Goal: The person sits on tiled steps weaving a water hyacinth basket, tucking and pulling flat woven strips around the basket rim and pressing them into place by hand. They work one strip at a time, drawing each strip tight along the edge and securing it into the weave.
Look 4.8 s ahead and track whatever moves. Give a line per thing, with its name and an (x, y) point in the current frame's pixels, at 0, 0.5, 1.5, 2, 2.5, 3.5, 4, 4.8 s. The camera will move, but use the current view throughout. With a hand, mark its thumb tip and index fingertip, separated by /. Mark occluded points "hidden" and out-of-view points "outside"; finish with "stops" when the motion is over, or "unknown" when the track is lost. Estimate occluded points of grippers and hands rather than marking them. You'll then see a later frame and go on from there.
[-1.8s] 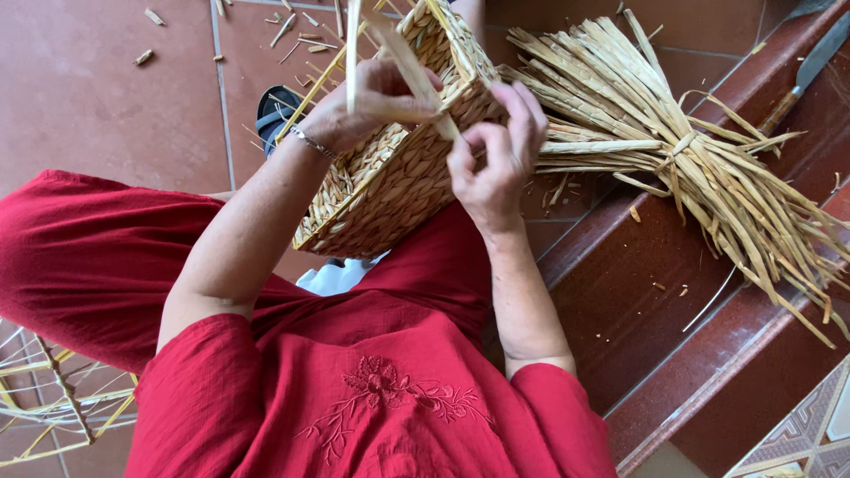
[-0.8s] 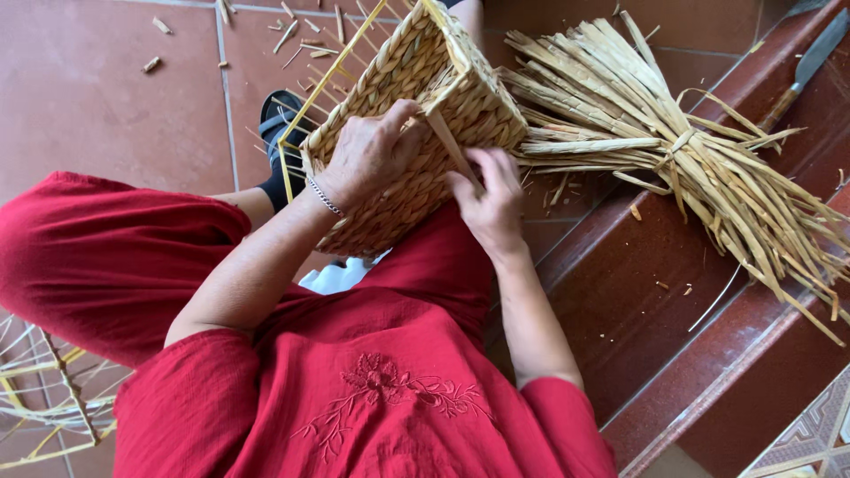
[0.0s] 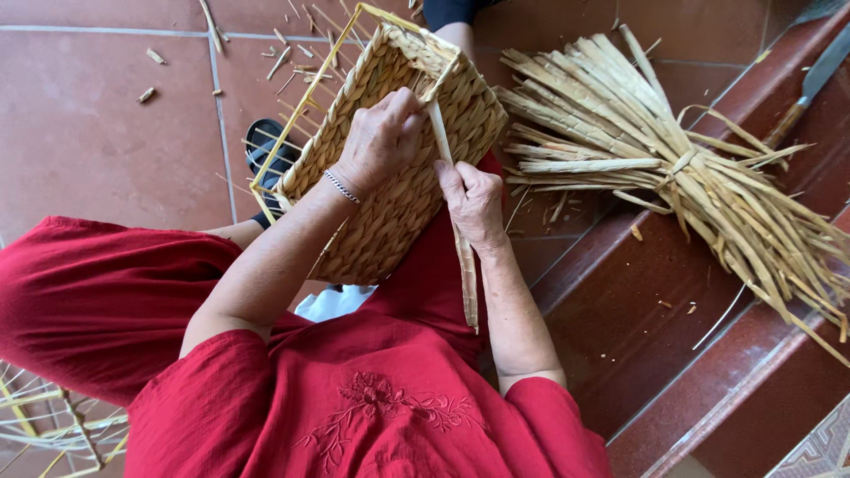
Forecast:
flat water hyacinth strip: (460, 219) (451, 203) (354, 78) (320, 83) (369, 72) (393, 64) (381, 62) (471, 202)
left hand: (418, 115)/(416, 110) (433, 136)/(422, 117) (272, 15)/outside (174, 28)/(171, 31) (395, 83)/(409, 91) (442, 119)/(441, 92) (432, 110)/(434, 101) (424, 123)/(423, 116)
right hand: (442, 165)/(455, 191) (434, 185)/(450, 212) (428, 124)/(481, 53) (440, 128)/(479, 59) (440, 128)/(486, 53) (434, 119)/(495, 50) (437, 124)/(452, 127) (515, 274)/(522, 269)

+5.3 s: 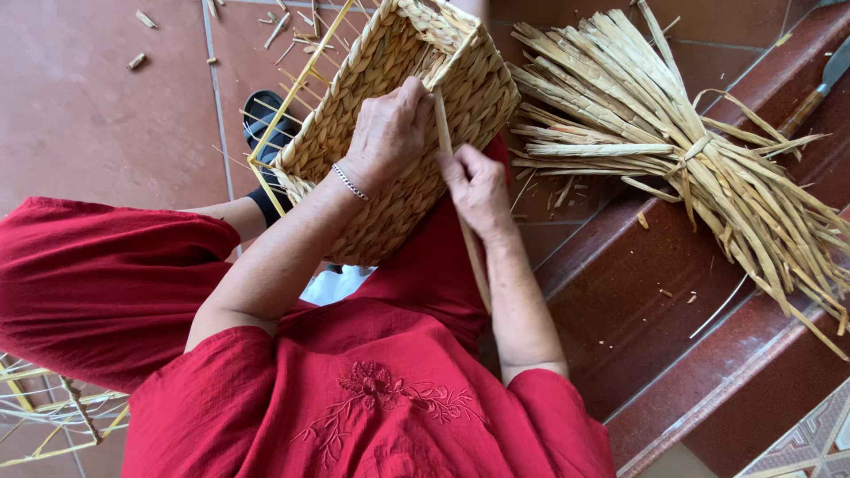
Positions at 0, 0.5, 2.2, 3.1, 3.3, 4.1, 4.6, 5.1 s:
flat water hyacinth strip: (460, 199) (448, 202) (339, 60) (372, 52) (380, 45) (383, 47) (472, 150) (441, 136)
left hand: (432, 98)/(419, 100) (435, 103)/(431, 94) (252, 20)/(247, 8) (424, 102)/(422, 88) (431, 105)/(422, 97) (423, 89)/(427, 88) (429, 105)/(430, 93) (410, 100)/(403, 99)
right hand: (441, 154)/(453, 173) (445, 175)/(453, 198) (431, 108)/(496, 25) (426, 108)/(500, 27) (427, 107)/(500, 25) (437, 111)/(448, 117) (540, 206)/(541, 210) (466, 159)/(471, 146)

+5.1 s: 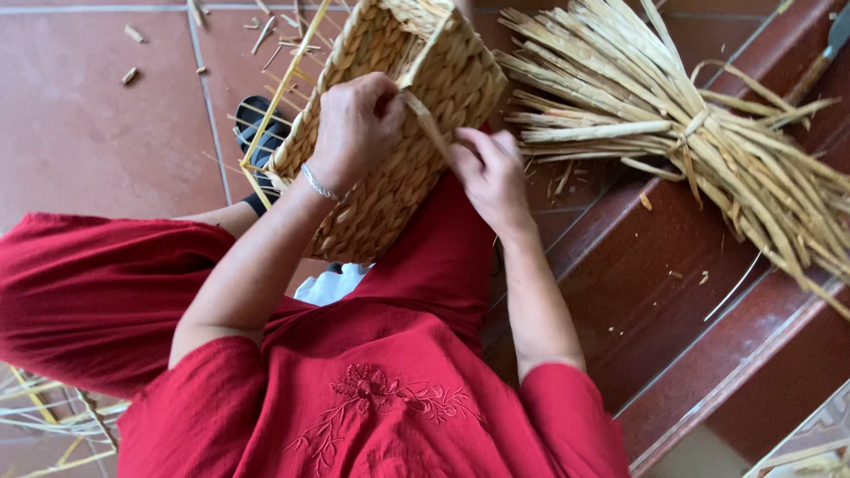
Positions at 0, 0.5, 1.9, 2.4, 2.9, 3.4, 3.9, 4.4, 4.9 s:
flat water hyacinth strip: (433, 130) (440, 173) (355, 61) (362, 59) (368, 58) (374, 56) (368, 55) (370, 54) (379, 50)
left hand: (399, 96)/(392, 95) (397, 90)/(385, 92) (389, 54)/(393, 61) unknown
right hand: (460, 152)/(464, 138) (421, 156)/(438, 161) (417, 81)/outside (416, 100)/(488, 3) (417, 102)/(492, 11) (421, 100)/(493, 9) (420, 103)/(493, 9) (423, 103)/(493, 6) (415, 98)/(480, 34)

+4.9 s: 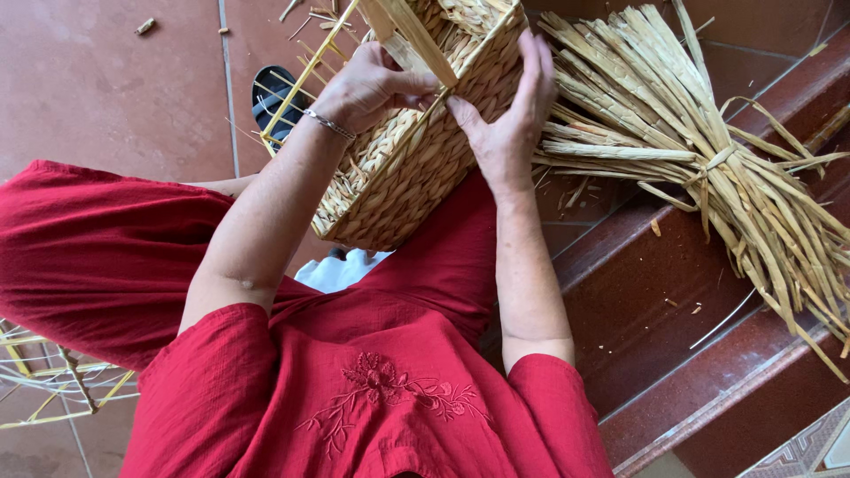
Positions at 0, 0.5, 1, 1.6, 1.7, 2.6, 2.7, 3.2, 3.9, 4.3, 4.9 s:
flat water hyacinth strip: (414, 37) (426, 56) (475, 165) (465, 183) (465, 198) (392, 65) (359, 48) (375, 49) (391, 46) (408, 75) (425, 63)
left hand: (443, 79)/(445, 66) (443, 103)/(444, 82) (439, 101)/(439, 84) (441, 99)/(431, 85) (441, 99)/(427, 89) (436, 70)/(437, 72) (426, 63)/(437, 75) outside (363, 23)/(382, 39) (433, 90)/(435, 78) (448, 99)/(450, 74)
right hand: (444, 92)/(522, 37) (476, 122)/(484, 126) (513, 254)/(519, 254) (464, 133)/(466, 134) (456, 133)/(458, 150) (463, 83)/(459, 59) (451, 76)/(453, 55) (451, 105)/(454, 49) (451, 105)/(453, 66) (451, 106)/(455, 63) (452, 105)/(494, 30)

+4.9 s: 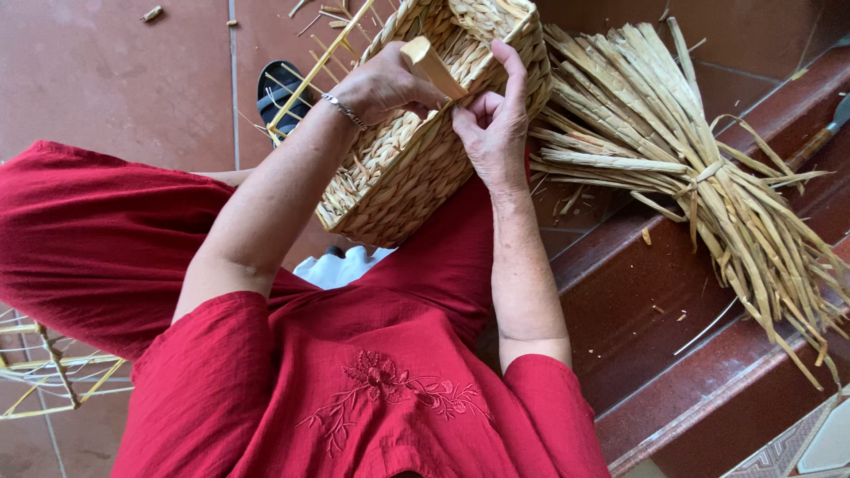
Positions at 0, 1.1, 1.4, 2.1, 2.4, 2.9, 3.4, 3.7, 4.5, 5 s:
flat water hyacinth strip: (432, 66) (427, 72) (441, 96) (469, 177) (465, 170) (439, 186) (406, 197) (344, 63) (391, 79) (393, 73)
left hand: (453, 103)/(456, 79) (443, 95)/(446, 86) (442, 111)/(444, 96) (434, 115)/(439, 89) (437, 113)/(442, 92) (424, 129)/(422, 114) (436, 113)/(434, 101) (421, 70)/(428, 91) (343, 47)/(333, 17) (401, 89)/(409, 89)
right hand: (456, 109)/(501, 39) (454, 111)/(462, 113) (493, 144)/(495, 145) (500, 251)/(504, 246) (470, 185)/(479, 171) (433, 187)/(440, 207) (451, 188)/(430, 199) (451, 100)/(458, 69) (436, 123)/(455, 72) (439, 123)/(461, 69)

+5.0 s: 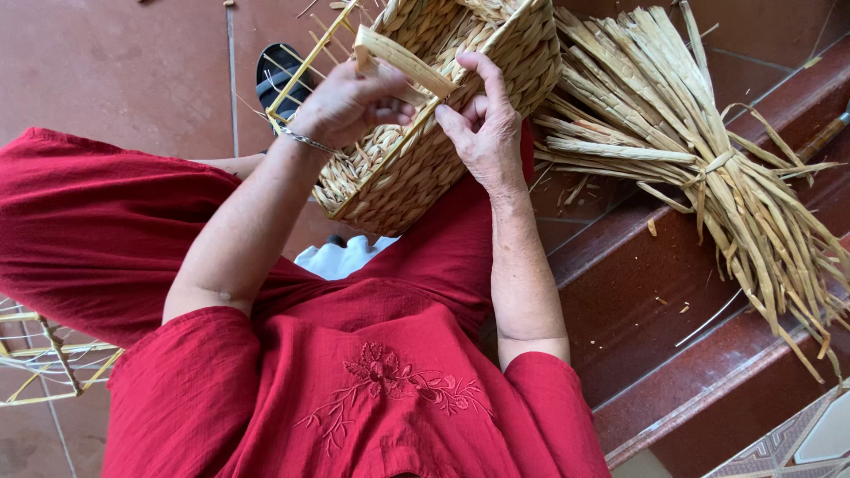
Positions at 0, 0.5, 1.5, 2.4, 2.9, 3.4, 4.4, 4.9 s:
flat water hyacinth strip: (396, 57) (408, 59) (437, 115) (443, 153) (434, 163) (382, 92) (303, 76) (344, 43)
left hand: (404, 74)/(413, 74) (437, 103)/(440, 78) (431, 98)/(434, 97) (420, 118)/(429, 62) (419, 124)/(430, 86) (422, 91)/(425, 78) (417, 93)/(419, 76) (419, 92)/(429, 83)
right hand: (442, 110)/(466, 53) (441, 113)/(476, 52) (468, 178)/(474, 182) (440, 155)/(452, 175) (426, 172)/(430, 191) (450, 137)/(439, 137) (443, 87)/(447, 87) (435, 83)/(463, 71)

